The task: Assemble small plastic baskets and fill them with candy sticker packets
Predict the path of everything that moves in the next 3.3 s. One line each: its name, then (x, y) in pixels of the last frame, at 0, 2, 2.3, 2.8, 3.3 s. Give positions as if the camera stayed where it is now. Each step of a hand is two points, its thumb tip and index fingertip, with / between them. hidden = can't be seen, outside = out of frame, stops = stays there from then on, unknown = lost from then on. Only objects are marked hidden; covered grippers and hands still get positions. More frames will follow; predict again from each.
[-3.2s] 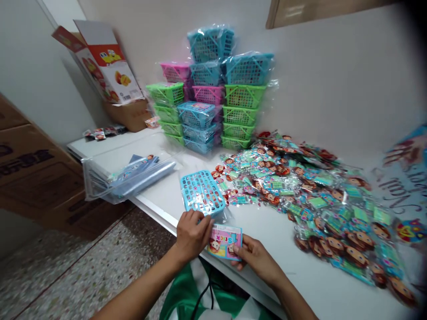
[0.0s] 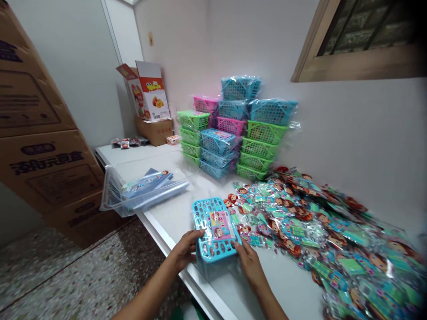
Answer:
blue lidded basket in clear bag: (215, 231) (227, 123) stops
left hand: (204, 231)/(205, 234) (234, 204)/(228, 183) (240, 241)/(234, 215) (255, 234)/(247, 212) (227, 266)/(222, 241)
right hand: (236, 242)/(231, 235) (311, 292)/(306, 283) outside outside outside

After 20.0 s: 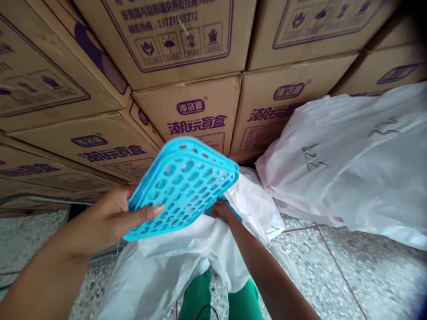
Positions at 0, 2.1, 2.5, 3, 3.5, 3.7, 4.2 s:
stack of blue perforated lids: hidden (152, 186) outside outside outside outside outside
empty blue plastic basket: hidden (214, 223) (277, 288) hidden outside outside (421, 215)
white sack with handwritten marks: (354, 164) (354, 164) (354, 164) (354, 164) outside outside hidden

